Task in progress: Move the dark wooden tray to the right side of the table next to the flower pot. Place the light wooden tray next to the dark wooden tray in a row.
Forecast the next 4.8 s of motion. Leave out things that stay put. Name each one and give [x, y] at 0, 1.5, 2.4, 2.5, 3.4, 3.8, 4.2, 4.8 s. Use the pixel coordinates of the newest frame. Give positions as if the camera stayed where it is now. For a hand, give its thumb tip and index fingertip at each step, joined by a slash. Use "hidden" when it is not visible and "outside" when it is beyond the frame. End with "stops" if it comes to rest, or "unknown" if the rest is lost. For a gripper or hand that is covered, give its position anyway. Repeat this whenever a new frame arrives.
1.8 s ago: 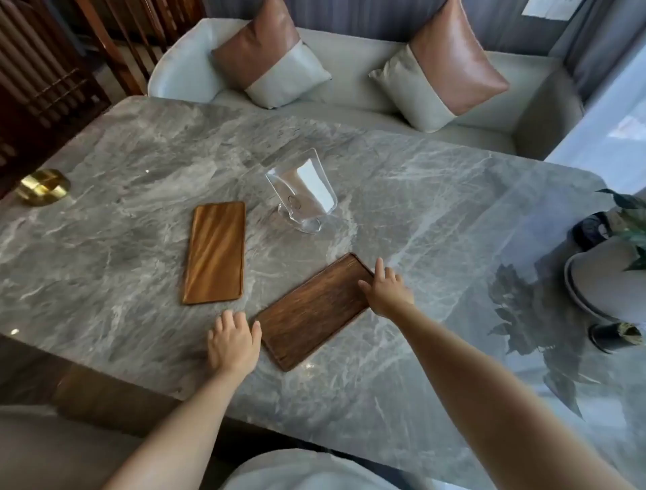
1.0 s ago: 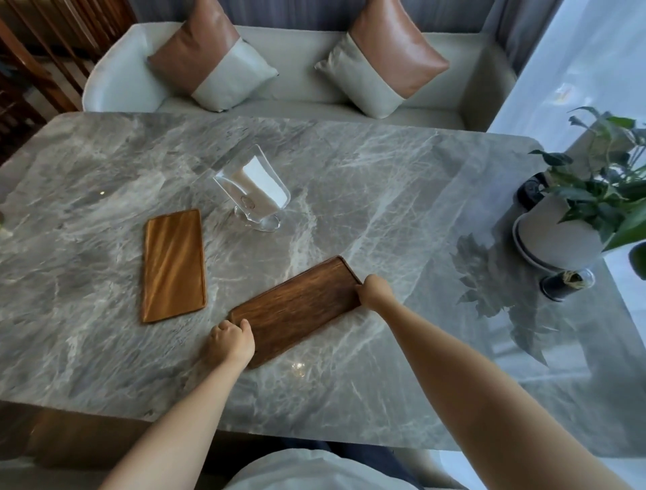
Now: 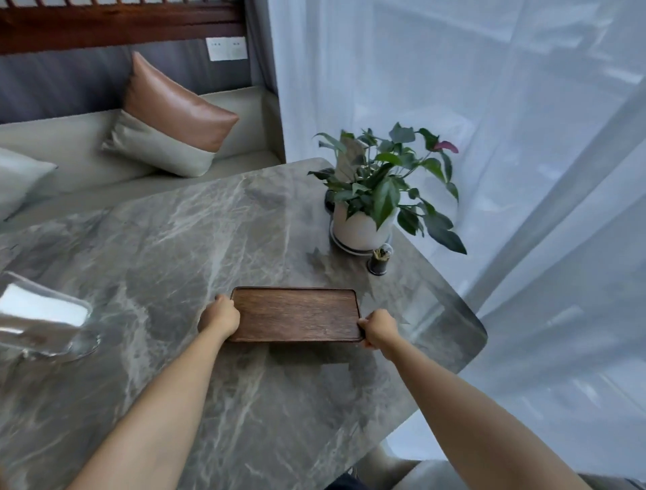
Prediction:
dark wooden tray: [295, 315] [325, 260] [318, 258] stops
left hand: [224, 306]/[218, 307] [290, 232]/[285, 228] [275, 237]/[265, 218] [265, 235]/[255, 213] outside outside outside outside
right hand: [362, 324]/[366, 328] [349, 298]/[350, 298] [327, 281]/[339, 294] [318, 268]/[334, 270] [65, 262]/[86, 207] outside outside outside

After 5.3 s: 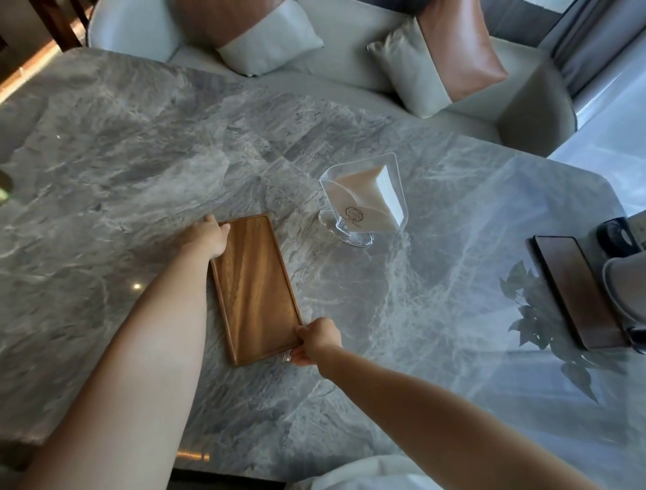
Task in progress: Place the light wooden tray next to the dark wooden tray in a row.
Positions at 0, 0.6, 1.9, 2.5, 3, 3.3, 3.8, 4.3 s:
light wooden tray: [254, 288] [265, 223] [530, 294] [526, 295] [532, 290] [533, 286] [539, 284] [539, 284]
left hand: [224, 223]/[203, 223] [203, 127]/[172, 128] [501, 225]/[472, 215] [496, 234]/[470, 230] [502, 237]/[478, 228] [506, 239]/[482, 223] [513, 235]/[495, 211] [505, 177]/[491, 147]
right hand: [298, 328]/[298, 339] [323, 270]/[325, 281] [582, 338]/[577, 351] [578, 339]/[570, 347] [581, 335]/[581, 345] [583, 330]/[584, 336] [590, 324]/[596, 333] [560, 244]/[583, 232]

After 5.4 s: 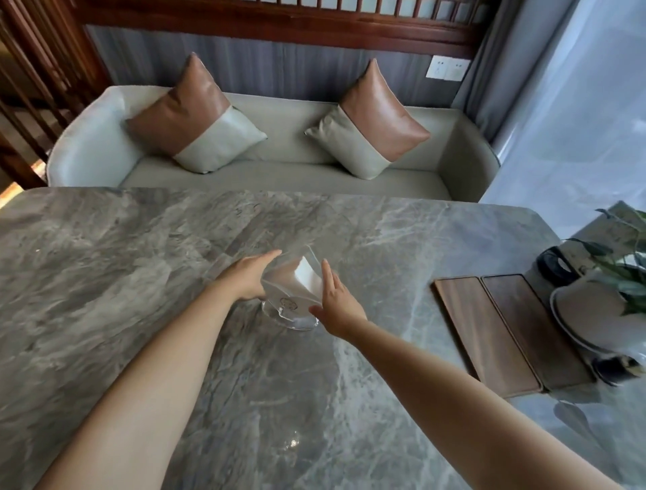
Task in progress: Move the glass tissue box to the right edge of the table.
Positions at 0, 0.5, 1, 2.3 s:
clear glass tissue box: [293, 287] [311, 299] [444, 306] outside
left hand: [267, 298]/[278, 247] [286, 306]/[289, 272] [407, 300]/[413, 263] outside
right hand: [310, 307]/[326, 259] [330, 318]/[341, 267] [457, 330]/[479, 276] outside

